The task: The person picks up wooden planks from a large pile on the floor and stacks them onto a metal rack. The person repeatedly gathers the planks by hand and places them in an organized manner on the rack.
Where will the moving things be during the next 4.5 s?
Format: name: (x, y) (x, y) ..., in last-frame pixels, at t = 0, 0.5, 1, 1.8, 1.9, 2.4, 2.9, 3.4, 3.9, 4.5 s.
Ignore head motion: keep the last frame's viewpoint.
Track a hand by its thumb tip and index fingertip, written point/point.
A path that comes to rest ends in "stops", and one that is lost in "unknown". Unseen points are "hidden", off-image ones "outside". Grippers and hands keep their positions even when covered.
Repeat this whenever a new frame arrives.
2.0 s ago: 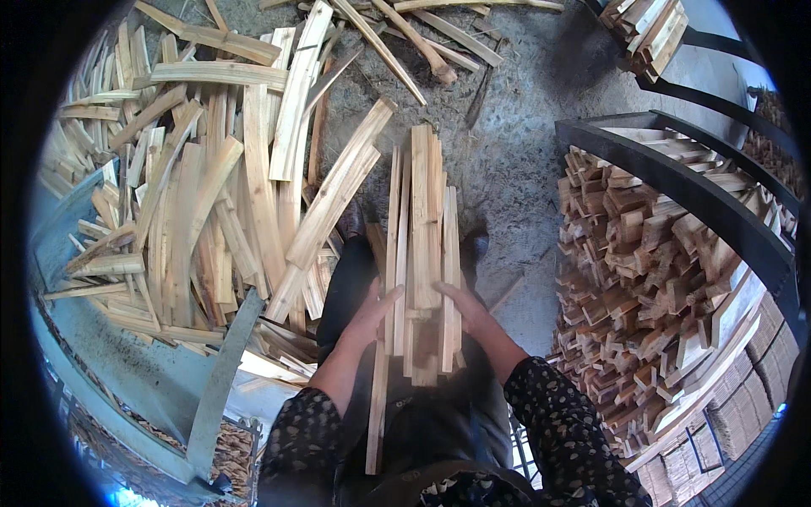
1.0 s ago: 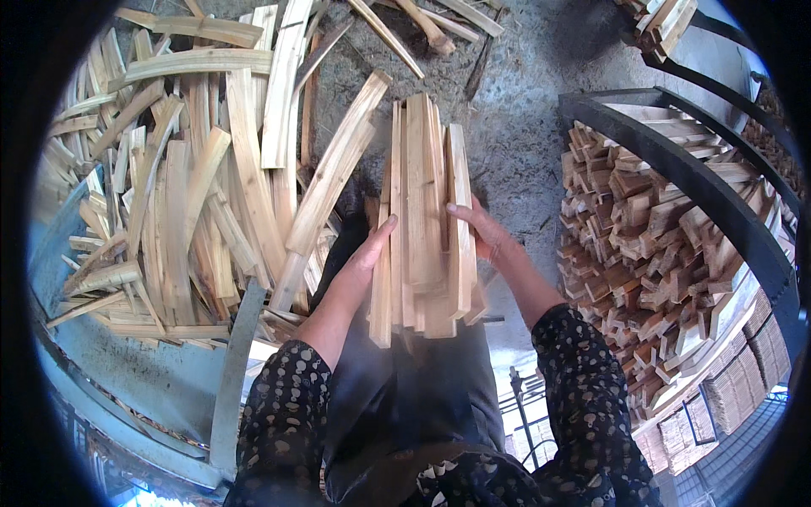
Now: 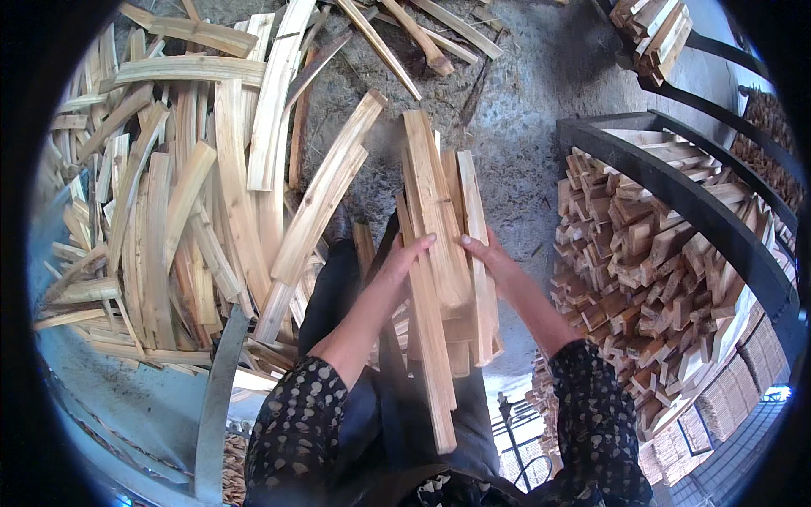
thick bundle of wooden planks: (446, 260) (453, 239) (589, 424) (671, 472) (674, 436) (674, 444) (672, 412) (681, 409) (686, 400) (694, 390)
orange-brown plank with a pale edge: hidden hidden hidden hidden hidden hidden hidden (727, 356) (730, 345) (707, 383)
left hand: (432, 238)/(418, 232) (434, 222)/(431, 210) (472, 449)/(461, 365) (671, 466)/(708, 433) (691, 416)/(719, 388) (658, 411)/(682, 383) (639, 399)/(646, 405) (600, 429)/(622, 432) (689, 361)/(712, 344) (662, 408)/(696, 367)
right hand: (460, 240)/(470, 225) (461, 235)/(473, 200) (553, 490)/(664, 374) (654, 469)/(675, 446) (658, 437)/(672, 428) (676, 445)/(688, 439) (666, 418)/(670, 410) (627, 452)/(638, 446) (627, 445)/(639, 444) (634, 393)/(649, 392)

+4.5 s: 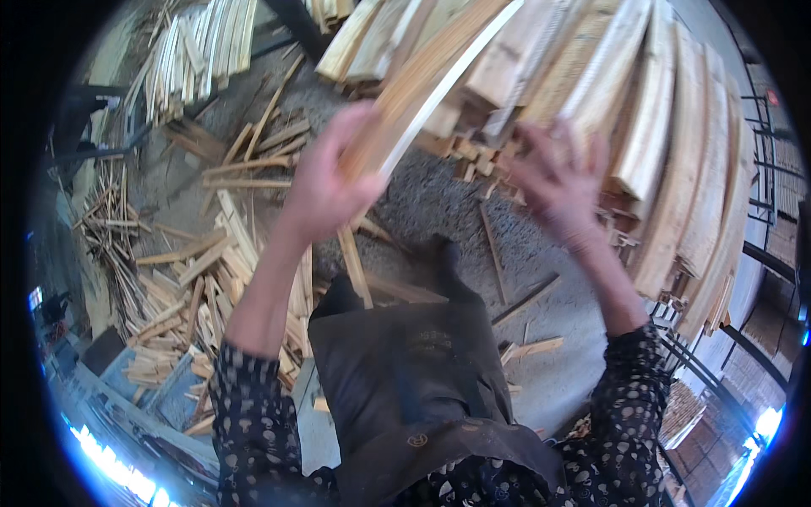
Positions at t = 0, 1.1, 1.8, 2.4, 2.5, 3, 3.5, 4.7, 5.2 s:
thick bundle of wooden planks: (583, 76) (394, 27) stops
orange-brown plank with a pale edge: (424, 76) (192, 159) (357, 224) (334, 260) (337, 258) (377, 221) (280, 199) (229, 141) (229, 141)
dark bark-covered strip: hidden hidden (359, 267) (378, 326) (338, 282) (370, 243) (262, 224) (222, 174) (222, 174)
left hand: (367, 182)/(360, 115) (194, 189)/(185, 187) (349, 262)/(341, 264) (324, 265)/(321, 260) (320, 263)/(313, 263) (358, 243)/(362, 247) (238, 228)/(252, 223) (277, 312)/(279, 312) (259, 275)/(234, 268)
right hand: (516, 180)/(498, 161) (419, 319)/(430, 320) (374, 265)/(376, 256) (351, 293)/(354, 275) (360, 294)/(362, 276) (377, 264)/(376, 251) (268, 233)/(265, 219) (395, 202)/(370, 168) (302, 285)/(311, 284)

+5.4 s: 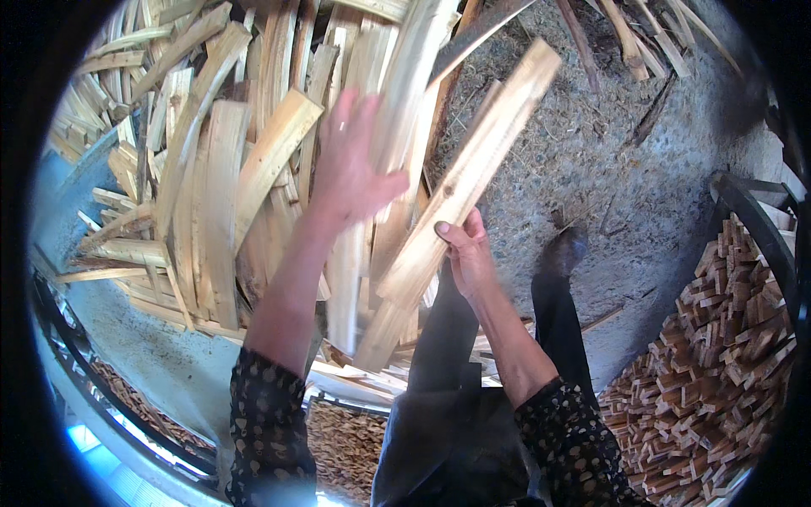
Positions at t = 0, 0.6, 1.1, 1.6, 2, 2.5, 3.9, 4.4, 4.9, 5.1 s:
small bundle of knotty planks: (459, 190) (427, 168) (420, 298) (476, 421) (534, 332) (604, 474) outside outside (707, 500) (707, 500)
left hand: (389, 171)/(369, 102) (406, 240)/(377, 193) (401, 335)/(380, 257) (442, 425)/(445, 393) (506, 378)/(502, 334) outside/(558, 461) outside (644, 506)/(655, 500) (642, 494)/(648, 486) (633, 456)/(637, 447)
right hand: (443, 219)/(447, 196) (444, 216)/(412, 208) (462, 325)/(415, 309) (490, 433)/(463, 413) (547, 345)/(531, 314) (584, 506)/(602, 435) outside outside (644, 495)/(652, 495) (671, 492)/(682, 492)

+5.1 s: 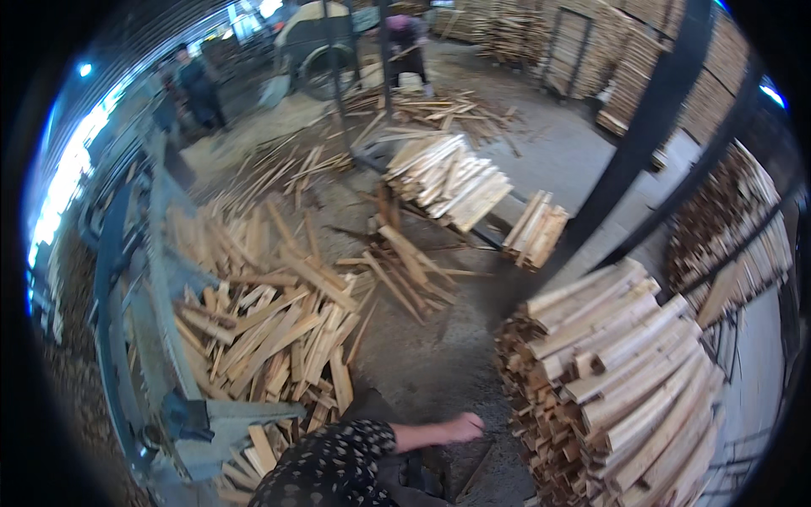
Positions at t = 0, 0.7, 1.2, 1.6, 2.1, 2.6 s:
small bundle of pale and tan planks: (317, 276) (317, 276) (317, 276) (323, 277) (334, 313) (340, 325)
left hand: (480, 434)/(483, 433) (326, 369)/(329, 373) (341, 307)/(340, 309) (337, 289)/(333, 295) (322, 356)/(313, 346) (322, 369)/(300, 367)
right hand: (635, 469)/(652, 456) (397, 390)/(394, 377) (355, 297)/(357, 290) (342, 287)/(345, 281) (348, 344)/(349, 356) (344, 352)/(341, 362)

